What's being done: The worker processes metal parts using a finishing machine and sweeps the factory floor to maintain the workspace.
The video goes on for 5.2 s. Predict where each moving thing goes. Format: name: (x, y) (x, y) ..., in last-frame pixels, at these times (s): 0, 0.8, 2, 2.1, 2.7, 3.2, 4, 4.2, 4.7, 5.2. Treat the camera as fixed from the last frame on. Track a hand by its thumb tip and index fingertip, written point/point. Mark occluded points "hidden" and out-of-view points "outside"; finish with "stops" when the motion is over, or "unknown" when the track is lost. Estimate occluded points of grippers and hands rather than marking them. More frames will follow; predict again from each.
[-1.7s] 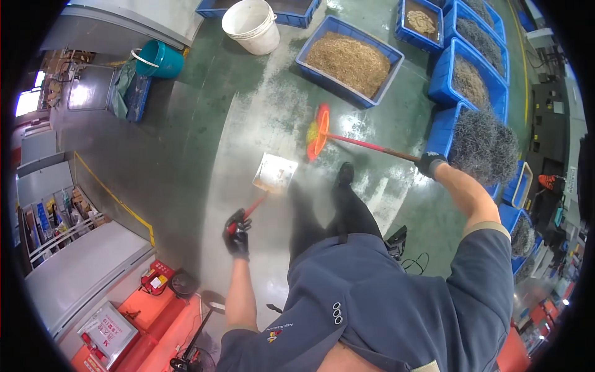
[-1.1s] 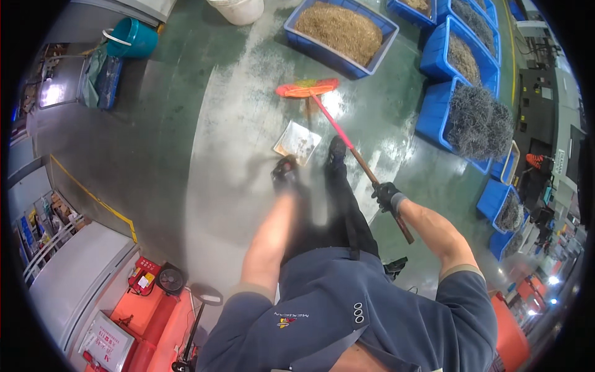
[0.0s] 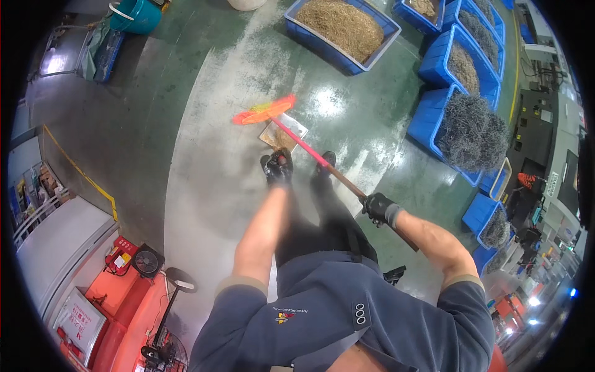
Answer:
orange broom with long red handle: (311, 152) (327, 126) (310, 173) (302, 184) (372, 175) (391, 176) (393, 190) (394, 169) (407, 47) (436, 54)
metal dustpan with red handle: (282, 137) (284, 160) (271, 171) (263, 173) (270, 151) (414, 58) (417, 62) (416, 55) outside outside
left hand: (286, 154)/(285, 153) (271, 212)/(268, 202) (269, 196)/(270, 194) (263, 200)/(263, 194) (227, 184)/(232, 172) (390, 69)/(386, 62) (402, 95)/(405, 92) (402, 82)/(405, 80) outside outside
right hand: (361, 201)/(365, 215) (387, 157)/(393, 160) (354, 232)/(354, 245) (338, 234)/(340, 249) (391, 242)/(384, 253) (386, 247)/(380, 254) (372, 265)/(369, 267) (365, 259)/(366, 258) (413, 130)/(406, 144) (432, 102)/(427, 110)

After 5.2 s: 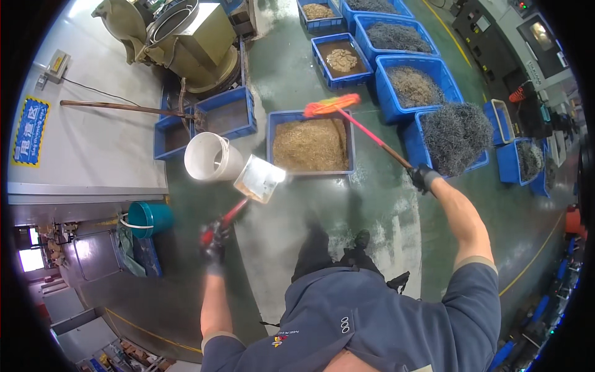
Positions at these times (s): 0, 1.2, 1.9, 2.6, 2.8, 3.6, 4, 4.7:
orange broom with long red handle: (367, 132) (359, 148) (295, 188) (370, 141) (372, 151) (335, 111) (332, 75) (314, 16)
metal dustpan with red handle: (257, 183) (261, 260) (244, 272) (293, 251) (295, 242) (286, 157) (290, 68) outside
left hand: (193, 246)/(208, 233) (216, 303)/(217, 299) (212, 318)/(213, 313) (256, 304)/(255, 301) (257, 296)/(255, 293) (245, 245)/(240, 238) (251, 103)/(247, 107) (244, 5)/(244, 6)
right hand: (392, 173)/(394, 178) (399, 196)/(402, 204) (357, 189)/(362, 186) (431, 124)/(432, 120) (430, 132)/(432, 128) (419, 149)/(421, 148) (406, 121)/(409, 124) (373, 50)/(377, 57)

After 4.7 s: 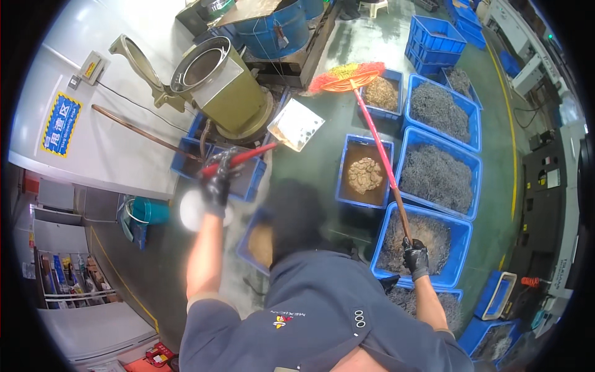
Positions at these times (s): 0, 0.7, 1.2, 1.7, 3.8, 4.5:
orange broom with long red handle: (377, 141) (353, 99) (355, 59) (362, 40) hidden hidden
metal dustpan with red handle: (292, 129) (308, 133) (309, 106) (330, 64) hidden hidden
left hand: (221, 159)/(226, 153) (277, 118)/(280, 121) (285, 95)/(284, 95) (320, 35)/(322, 35) (360, 139)/(361, 144) (375, 103)/(375, 107)
right hand: (406, 240)/(406, 246) (408, 141)/(407, 142) (395, 67)/(401, 72) (395, 36)/(402, 38) (294, 49)/(294, 50) (265, 77)/(267, 76)

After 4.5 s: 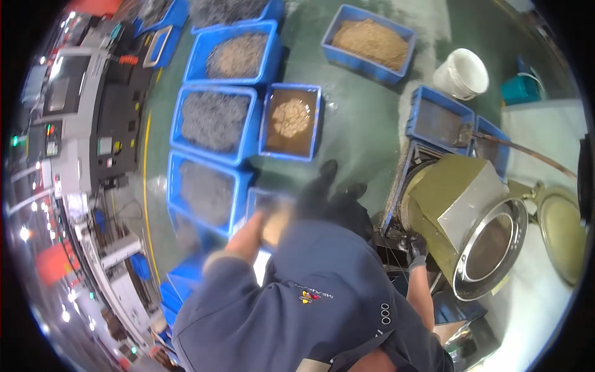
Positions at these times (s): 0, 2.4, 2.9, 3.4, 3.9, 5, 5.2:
blue bin of wet brass chips: (271, 221) (271, 221) (271, 221) (275, 215) (280, 219) (325, 210) (332, 206)
left hand: (273, 196)/(274, 192) (361, 191)/(358, 190) (304, 205)/(304, 201) (294, 202)/(297, 203) (311, 211)/(313, 211) (366, 201)/(369, 205) (373, 196)/(375, 200)
right hand: (408, 232)/(405, 234) (289, 161)/(291, 155) (307, 155)/(309, 153) (295, 149)/(302, 146) (274, 173)/(267, 174) (324, 165)/(318, 160) (334, 154)/(327, 154)

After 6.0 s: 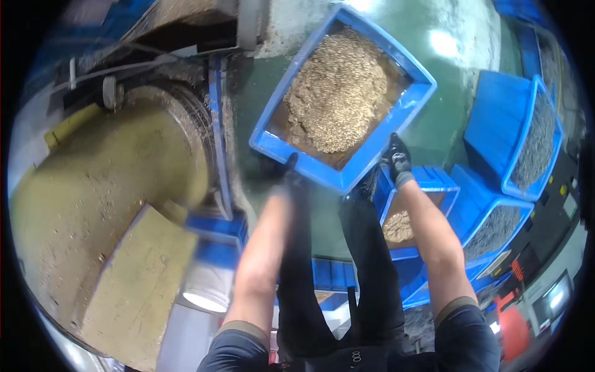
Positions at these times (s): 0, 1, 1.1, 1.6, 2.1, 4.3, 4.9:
blue bin of wet brass chips: (340, 97) (275, 159) (269, 157) (249, 137) (265, 131) (240, 238) (240, 238)
round steel centrifuge basket: (56, 290) (56, 290) (56, 290) (56, 290) (56, 290) (56, 290) (96, 314)
left hand: (292, 155)/(293, 153) (279, 208)/(280, 205) (278, 207)/(279, 204) (271, 187)/(271, 183) (282, 193)/(283, 189) (197, 342)/(196, 338) (89, 314)/(83, 298)
right hand: (390, 146)/(389, 134) (350, 147)/(353, 160) (347, 142)/(349, 156) (336, 108)/(340, 120) (345, 108)/(353, 117) (74, 345)/(66, 333) unknown

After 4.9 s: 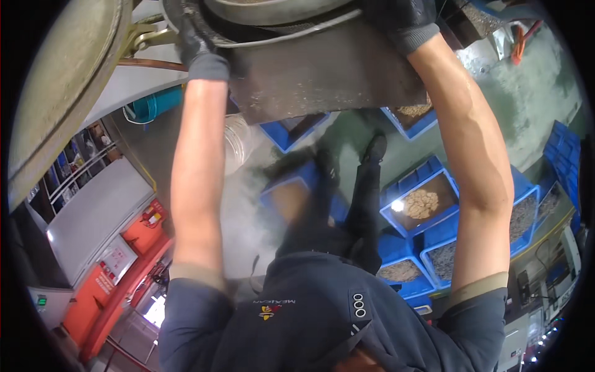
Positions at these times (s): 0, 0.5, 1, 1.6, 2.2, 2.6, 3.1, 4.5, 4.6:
shovel with long wooden handle: (153, 63) (153, 63) (153, 63) (153, 63) (153, 62) (126, 129) (137, 250) (521, 52) (531, 55)
round steel centrifuge basket: (274, 7) outside outside outside outside outside outside stops
left hand: (188, 11)/outside (186, 10)/outside outside (160, 83)/(166, 84) (142, 46)/(148, 49) (143, 122)/(149, 118) (165, 221)/(159, 206) (487, 148)/(487, 134) (494, 154)/(490, 128)
right hand: outside outside outside outside (350, 11)/outside outside (404, 209)/(404, 201) (461, 225)/(447, 220) (464, 224)/(449, 220)

